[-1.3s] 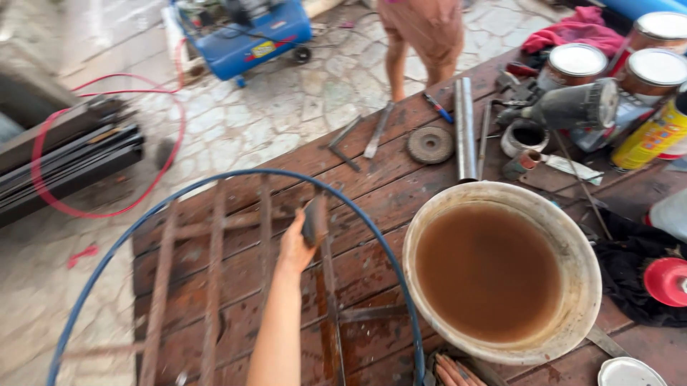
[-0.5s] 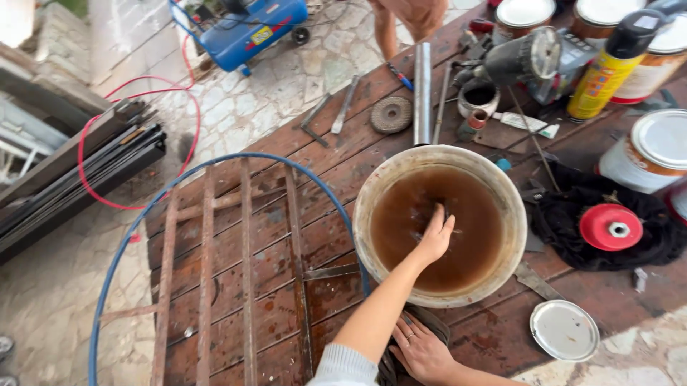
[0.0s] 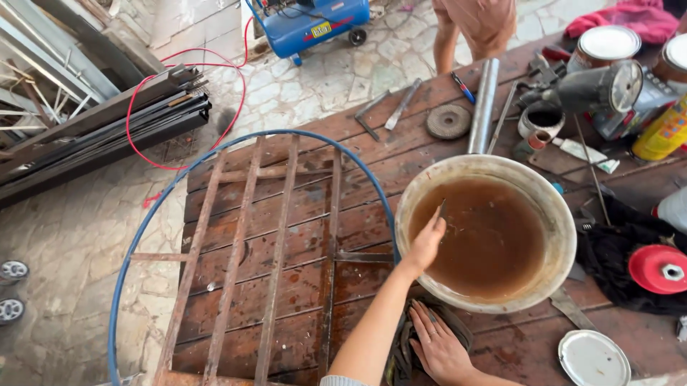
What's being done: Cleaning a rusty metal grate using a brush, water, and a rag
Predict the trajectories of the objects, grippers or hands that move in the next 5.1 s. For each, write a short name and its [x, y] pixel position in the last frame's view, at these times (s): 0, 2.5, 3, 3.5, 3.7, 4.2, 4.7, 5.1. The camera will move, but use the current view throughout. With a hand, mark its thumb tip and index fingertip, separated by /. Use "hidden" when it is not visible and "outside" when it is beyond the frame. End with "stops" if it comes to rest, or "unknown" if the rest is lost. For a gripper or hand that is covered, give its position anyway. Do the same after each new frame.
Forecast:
dark flat scrubbing block: [441, 209] [335, 165] [335, 164] [337, 168] [337, 167] [335, 166] [332, 196] [334, 226]
left hand: [442, 218]/[439, 206] [337, 167]/[331, 163] [339, 165]/[332, 160] [343, 172]/[332, 162] [342, 167]/[332, 160] [339, 170]/[332, 162] [339, 201]/[328, 188] [340, 231]/[331, 216]

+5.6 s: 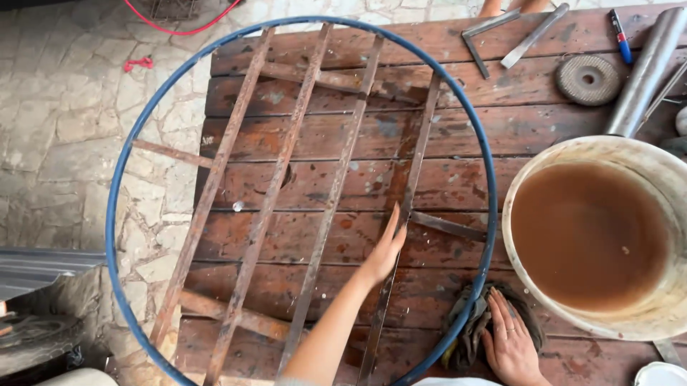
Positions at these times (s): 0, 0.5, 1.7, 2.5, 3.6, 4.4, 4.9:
dark flat scrubbing block: [400, 218] [386, 251] [365, 348] [362, 355] [364, 342] [387, 239] [393, 197]
left hand: [404, 227]/[396, 205] [389, 262]/[383, 238] [366, 364]/[363, 329] [363, 375]/[359, 343] [370, 356]/[363, 329] [391, 243]/[386, 222] [389, 207]/[388, 199]

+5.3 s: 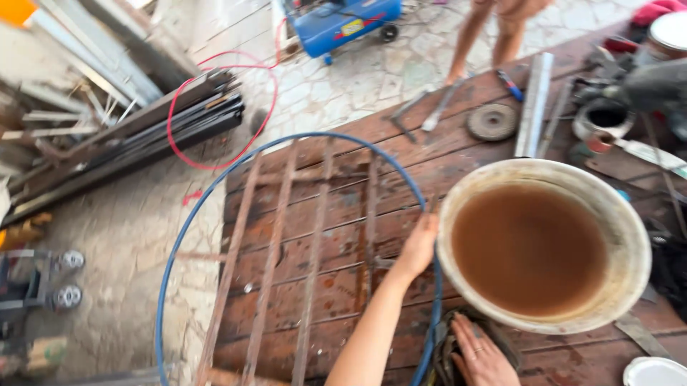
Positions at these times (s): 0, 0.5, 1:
dark flat scrubbing block: [433, 207] [519, 216] [513, 212]
left hand: [435, 218]/[434, 202] [535, 228]/[512, 212] [511, 214]/[513, 198]
right hand: [450, 354]/[454, 322] [447, 374]/[445, 352] [444, 361]/[447, 324]

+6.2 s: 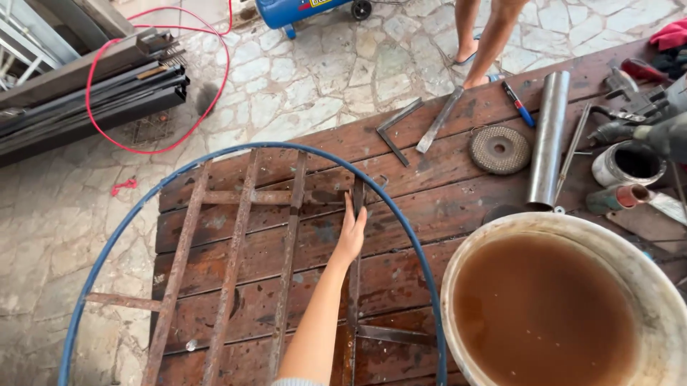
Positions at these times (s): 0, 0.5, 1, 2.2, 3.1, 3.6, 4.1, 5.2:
dark flat scrubbing block: [356, 199] [357, 190] [351, 208] [352, 239] [347, 298] [347, 368] outside outside
left hand: [364, 207]/[346, 194] [364, 196]/[348, 184] [360, 211]/[345, 198] [358, 243]/[353, 231] [350, 309]/[347, 281] [353, 383]/[344, 343] outside/[345, 360] outside

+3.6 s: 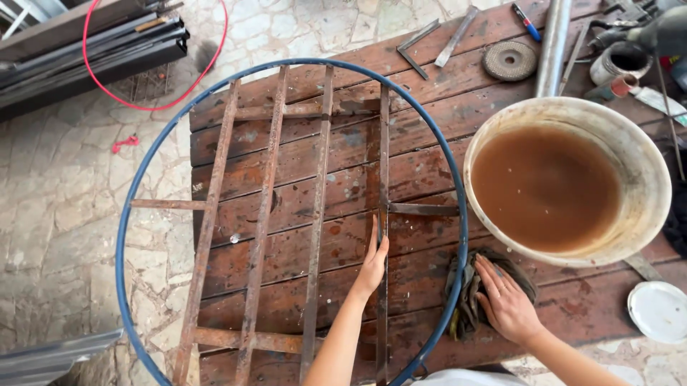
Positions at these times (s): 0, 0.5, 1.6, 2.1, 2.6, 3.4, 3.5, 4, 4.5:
dark flat scrubbing block: [379, 231] [381, 250] [379, 329] [378, 326] [379, 322] [379, 252] [380, 221] [386, 173] [382, 140]
left hand: [386, 237]/[374, 216] [389, 253]/[374, 233] [386, 340]/[374, 309] [384, 335]/[373, 307] [384, 328]/[373, 301] [384, 259]/[372, 237] [386, 224]/[375, 203] [395, 178]/[380, 160] [391, 141]/[376, 127]

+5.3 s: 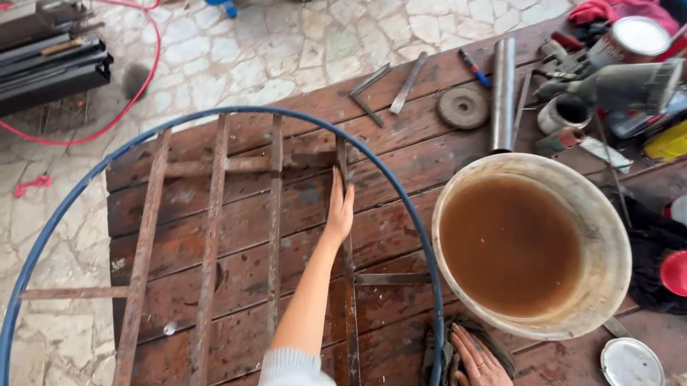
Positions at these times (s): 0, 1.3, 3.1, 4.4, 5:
dark flat scrubbing block: [342, 179] [329, 199] outside outside outside
dirty dark olive rag: [464, 348] [464, 348] [373, 203] [377, 301] [381, 370]
left hand: [351, 186]/[336, 167] [317, 195]/[336, 193] outside outside outside
right hand: [454, 369]/[454, 334] [456, 368]/[457, 333] [326, 178]/[338, 147] outside outside

